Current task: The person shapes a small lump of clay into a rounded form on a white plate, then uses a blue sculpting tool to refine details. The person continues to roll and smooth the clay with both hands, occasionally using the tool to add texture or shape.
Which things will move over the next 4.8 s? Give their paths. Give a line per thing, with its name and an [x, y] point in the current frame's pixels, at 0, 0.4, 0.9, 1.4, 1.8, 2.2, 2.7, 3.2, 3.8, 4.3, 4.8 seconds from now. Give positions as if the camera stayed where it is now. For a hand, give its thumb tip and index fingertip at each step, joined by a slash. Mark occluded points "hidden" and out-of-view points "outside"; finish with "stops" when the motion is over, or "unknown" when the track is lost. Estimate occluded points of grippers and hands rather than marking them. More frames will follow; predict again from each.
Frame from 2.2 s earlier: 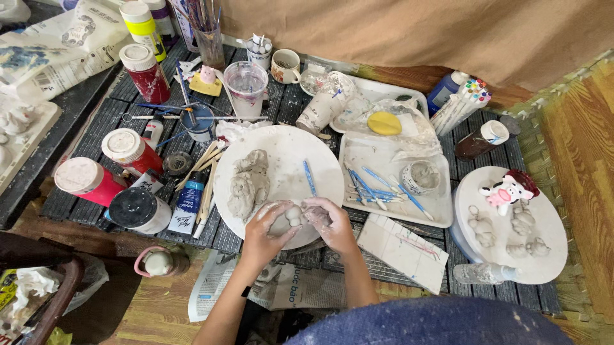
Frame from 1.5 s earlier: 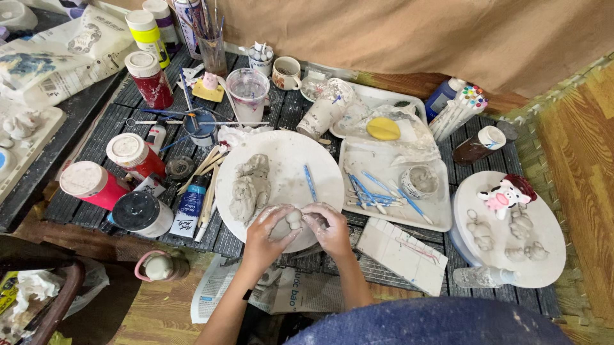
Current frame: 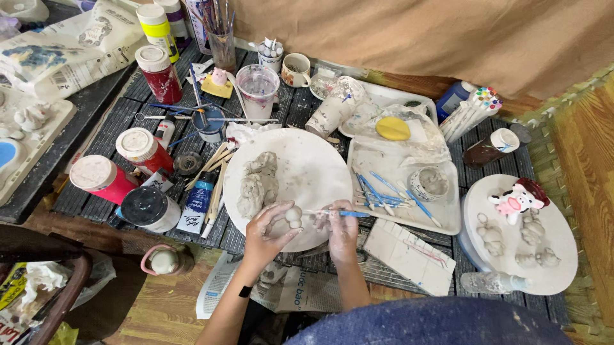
blue sculpting tool: [340, 213] [336, 213] [337, 212] [335, 212] [337, 212] [351, 191] [331, 190] stops
thin blue paintbrush: hidden hidden hidden hidden hidden hidden hidden [288, 75] [332, 100] [338, 213] [340, 210]
right hand: [332, 211]/[331, 208] [327, 212]/[326, 208] [330, 211]/[327, 208] [326, 211]/[323, 207] [327, 212]/[326, 209] [344, 186]/[341, 176] [279, 103]/[282, 94] [305, 54]/[304, 54] [356, 96]/[357, 92] [365, 214]/[372, 205] [364, 210]/[370, 204]

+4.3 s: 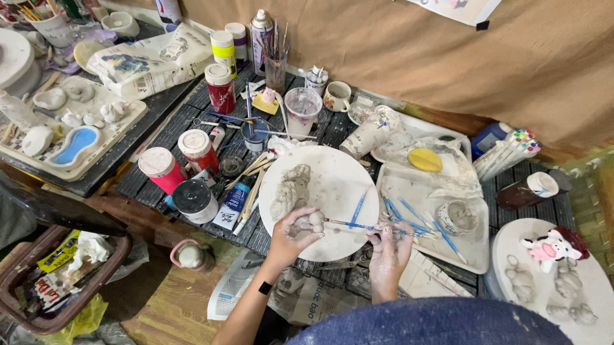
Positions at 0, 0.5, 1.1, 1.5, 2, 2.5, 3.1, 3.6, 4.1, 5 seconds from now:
small rounded clay figure: [316, 221] [317, 221] [317, 222] [319, 221] [320, 222] [322, 225] [324, 228] stops
thin blue paintbrush: [363, 226] [365, 223] [375, 208] [327, 201] stops
left hand: [320, 235]/[315, 210] [321, 234]/[316, 210] [322, 235]/[317, 211] [323, 235]/[318, 211] [323, 237]/[319, 212] [324, 238]/[321, 212] [327, 240]/[324, 215] stops
right hand: [389, 231]/[397, 223] [388, 227]/[395, 221] [390, 216]/[392, 209] [337, 234]/[338, 222] [345, 230]/[344, 224] [339, 227]/[338, 217] [335, 229]/[334, 221] [337, 228]/[337, 221] stops

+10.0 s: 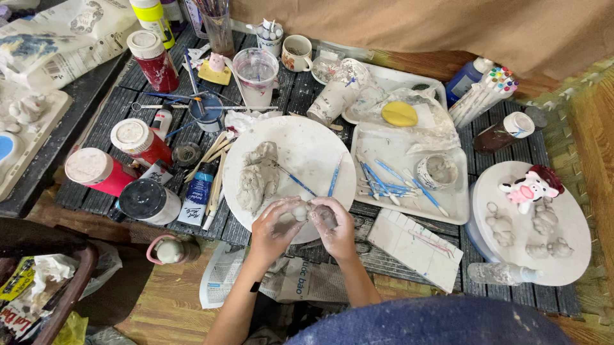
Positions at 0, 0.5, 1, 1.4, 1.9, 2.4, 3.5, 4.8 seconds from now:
right hand: [311, 215]/[314, 205] [315, 211]/[315, 201] [316, 211]/[316, 203] [320, 211]/[318, 203] [316, 210]/[314, 205] [317, 220]/[311, 202] [318, 206]/[311, 201] [317, 208]/[315, 190]

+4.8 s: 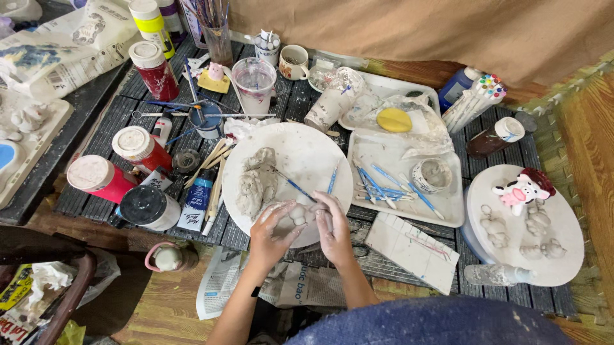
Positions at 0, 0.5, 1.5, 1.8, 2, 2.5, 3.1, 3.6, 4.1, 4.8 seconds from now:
small rounded clay figure: [299, 214] [298, 212] [293, 221] [298, 228] stops
left hand: [303, 226]/[293, 203] [303, 225]/[294, 201] [301, 235]/[277, 198] [284, 236]/[262, 201] [276, 211]/[236, 178] [277, 209]/[248, 175] [275, 208]/[249, 175] [275, 221]/[240, 184] [286, 232]/[264, 209] [281, 233]/[270, 212]
right hand: [315, 212]/[314, 195] [314, 211]/[310, 202] [321, 205]/[333, 181] [291, 174]/[286, 162] [271, 157]/[268, 147] [269, 159]/[271, 151] [274, 154]/[276, 148] [330, 195]/[326, 189] [337, 205]/[334, 197] [339, 209]/[340, 205]

